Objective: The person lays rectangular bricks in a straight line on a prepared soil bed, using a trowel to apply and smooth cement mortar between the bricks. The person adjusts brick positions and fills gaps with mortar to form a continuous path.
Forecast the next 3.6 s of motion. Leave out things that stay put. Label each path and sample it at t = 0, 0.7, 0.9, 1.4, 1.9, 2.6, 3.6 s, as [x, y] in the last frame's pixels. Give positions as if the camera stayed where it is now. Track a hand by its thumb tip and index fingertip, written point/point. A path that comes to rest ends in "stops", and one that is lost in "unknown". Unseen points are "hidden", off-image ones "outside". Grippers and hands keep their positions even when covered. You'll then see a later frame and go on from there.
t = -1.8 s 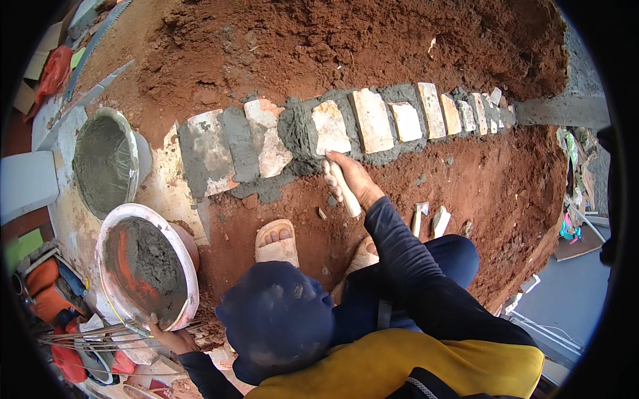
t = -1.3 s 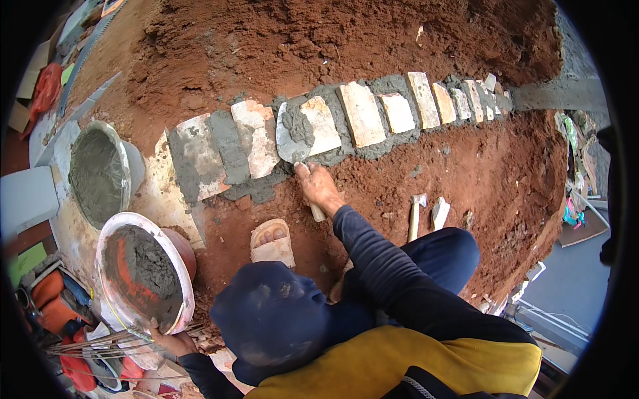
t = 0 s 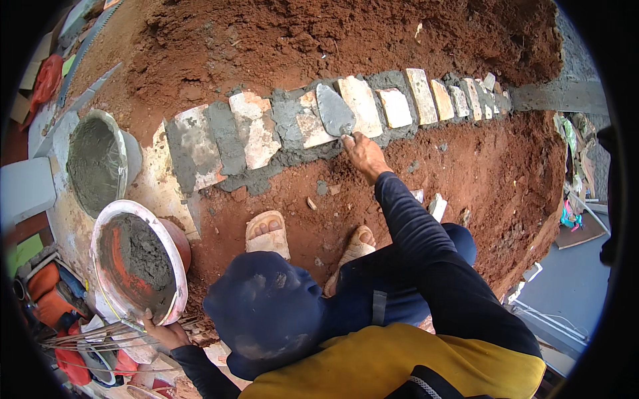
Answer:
metal trowel with wooden handle: [339, 122] [165, 191] [167, 211] [193, 256] [342, 136] [352, 129] [340, 131]
red mortar bucket with whitish rim: [140, 263] [163, 251] [175, 242] [162, 243] [144, 260] [138, 262] [130, 265]
left hand: [145, 311]/[143, 299] [188, 307]/[179, 301] [197, 297]/[189, 289] [161, 299]/[148, 302] [144, 309]/[146, 299] [140, 310]/[141, 299] [134, 311]/[138, 303]
right hand: [340, 137]/[350, 141] [208, 185]/[210, 168] [197, 212]/[201, 202] [219, 262]/[221, 247] [344, 150]/[355, 169] [363, 136]/[372, 155] [344, 146]/[348, 151]

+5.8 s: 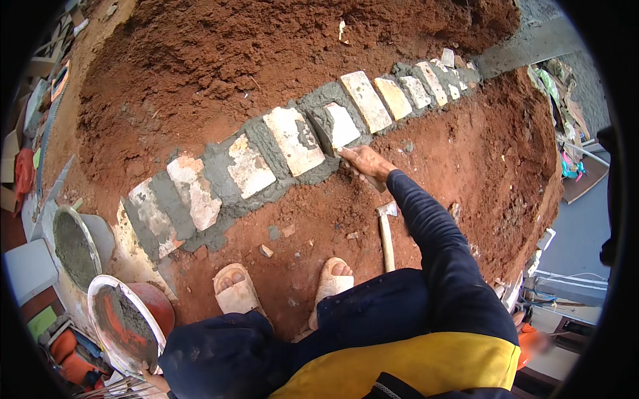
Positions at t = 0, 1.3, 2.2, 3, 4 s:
metal trowel with wooden handle: [327, 143] [342, 128] [356, 120] [325, 147] [276, 177]
right hand: [342, 148]/[353, 165] [350, 151]/[356, 145] [363, 131]/[370, 136] [344, 162]/[352, 158] [301, 190]/[308, 182]

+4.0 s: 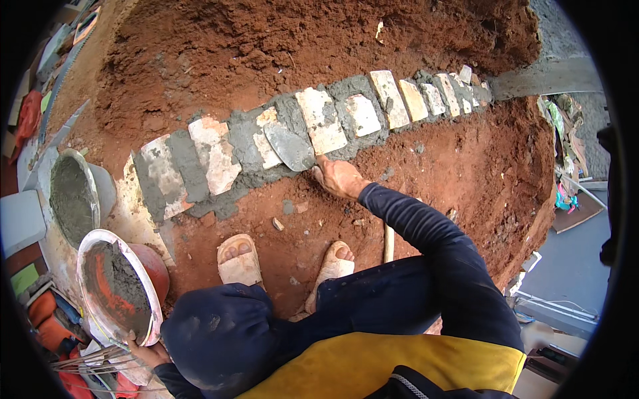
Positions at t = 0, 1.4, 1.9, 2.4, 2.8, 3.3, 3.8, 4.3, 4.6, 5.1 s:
metal trowel with wooden handle: [297, 154] [183, 241] [182, 242] [417, 109] [427, 108] [409, 116] [417, 109] [416, 107] [416, 109] [411, 108]
red mortar bucket with whitish rim: [120, 287] [144, 269] [132, 284] [517, 122] stops
left hand: [130, 332]/[129, 324] [183, 315]/[164, 314] [121, 324]/[115, 318] [100, 277]/[73, 272] [58, 281]/[19, 269] [392, 224]/[195, 81] [346, 180]/[254, 92] [349, 177]/[259, 85] [341, 185]/[253, 98] [354, 188]/[275, 95]
right hand: [319, 170]/[326, 163] [196, 275]/[197, 259] [211, 243]/[219, 232] [424, 138]/[425, 138] [417, 132]/[421, 132] [404, 138]/[409, 137] [417, 136]/[420, 135] [414, 132]/[417, 130] [410, 131]/[414, 130] [403, 128]/[409, 130]

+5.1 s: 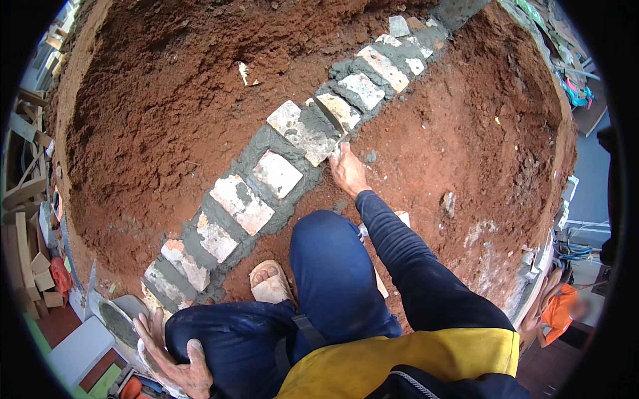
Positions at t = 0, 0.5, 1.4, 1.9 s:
metal trowel with wooden handle: [332, 126] [330, 125] [296, 152] [317, 136]
right hand: [331, 155]/[342, 151] [333, 157]/[342, 149] [306, 183]/[314, 174] [332, 147]/[339, 160]

